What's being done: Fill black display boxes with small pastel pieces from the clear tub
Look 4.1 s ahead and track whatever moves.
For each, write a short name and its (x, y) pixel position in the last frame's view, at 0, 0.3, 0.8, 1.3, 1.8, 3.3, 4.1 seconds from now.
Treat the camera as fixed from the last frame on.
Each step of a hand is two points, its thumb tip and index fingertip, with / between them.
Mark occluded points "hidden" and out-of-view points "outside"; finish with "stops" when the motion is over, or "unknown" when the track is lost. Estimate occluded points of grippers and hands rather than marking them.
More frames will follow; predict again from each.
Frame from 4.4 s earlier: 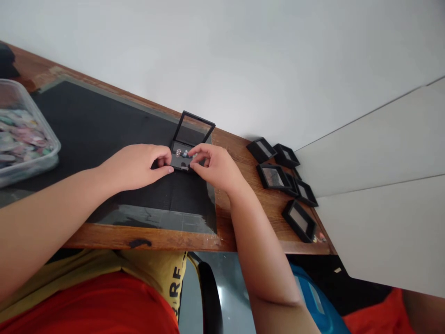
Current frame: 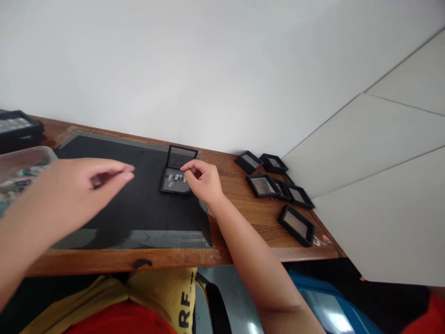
small gray-blue nail tip: (133, 172) (175, 169) (174, 171) (174, 171) (183, 177) (179, 185) (175, 180)
left hand: (128, 175)/(126, 175) (171, 171)/(172, 171) (171, 174)/(177, 172) (169, 173)/(172, 170) (166, 173)/(170, 171) (168, 177)/(170, 177) (170, 179)/(170, 181)
right hand: (187, 173)/(182, 172) (177, 170)/(178, 173) (169, 174)/(173, 178) (175, 171)/(173, 173) (183, 177)/(182, 178) (186, 184)/(179, 186) (174, 182)/(174, 182)

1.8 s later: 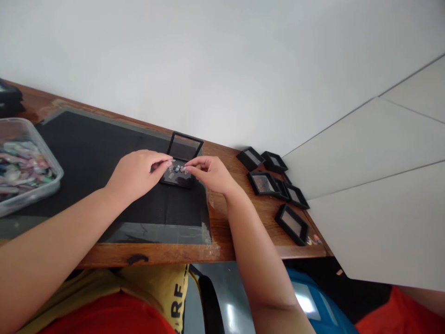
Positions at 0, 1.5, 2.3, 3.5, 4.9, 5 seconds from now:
small gray-blue nail tip: (185, 168) (180, 176) (176, 171) (178, 174) (176, 179) (176, 179)
left hand: (168, 162)/(171, 160) (169, 167)/(171, 168) (172, 170)/(170, 172) (178, 171)/(174, 177) (174, 178)/(174, 176) (172, 176)/(172, 176)
right hand: (185, 168)/(183, 169) (188, 176)/(180, 177) (176, 173)/(175, 173) (177, 176)/(174, 168) (176, 185)/(175, 180) (177, 185)/(176, 180)

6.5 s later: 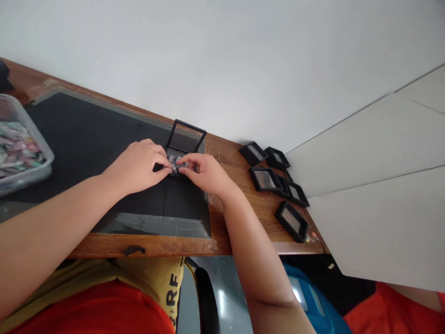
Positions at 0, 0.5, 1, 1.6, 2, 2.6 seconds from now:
small gray-blue nail tip: (175, 169) (175, 170) (174, 170) (185, 169) (181, 169) (177, 169)
left hand: (171, 167)/(171, 171) (172, 170)/(174, 170) (171, 169)/(174, 166) (167, 167)/(168, 161) (166, 166)/(164, 166) (167, 164)/(165, 165)
right hand: (180, 169)/(177, 166) (178, 173)/(178, 172) (177, 172)/(178, 174) (190, 171)/(189, 172) (183, 172)/(183, 172) (180, 172)/(179, 172)

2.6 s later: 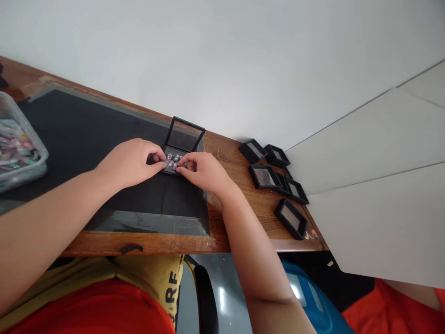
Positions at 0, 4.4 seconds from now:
left hand: (165, 162)/(163, 163) (126, 136)/(128, 139)
right hand: (178, 169)/(178, 169) (173, 162)/(175, 159)

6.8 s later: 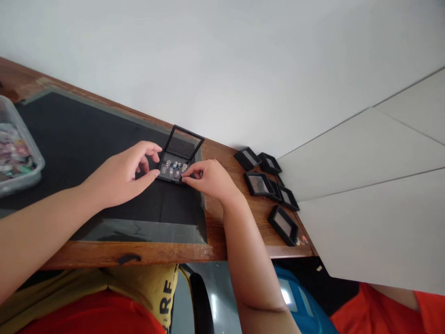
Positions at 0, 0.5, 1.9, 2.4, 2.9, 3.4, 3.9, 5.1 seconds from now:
small pale pink nail tip: hidden hidden hidden hidden (157, 184) (182, 166) stops
left hand: (157, 171)/(158, 153) (159, 171)/(159, 166) unknown
right hand: (185, 180)/(184, 179) (186, 175)/(186, 176) (192, 173)/(186, 170) (189, 173)/(186, 171) (184, 177)/(181, 176) (184, 171)/(184, 163) (177, 175)/(175, 163) (175, 169)/(175, 159)

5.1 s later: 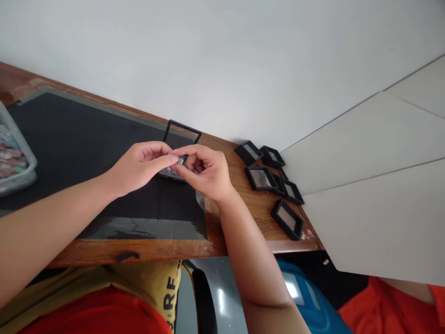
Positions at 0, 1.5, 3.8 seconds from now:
small pale pink nail tip: (178, 160) (188, 152) (200, 141)
left hand: (180, 157)/(177, 163) (174, 148)/(168, 137) outside
right hand: (172, 164)/(171, 154) (185, 159)/(184, 151) (200, 141)/(199, 150)

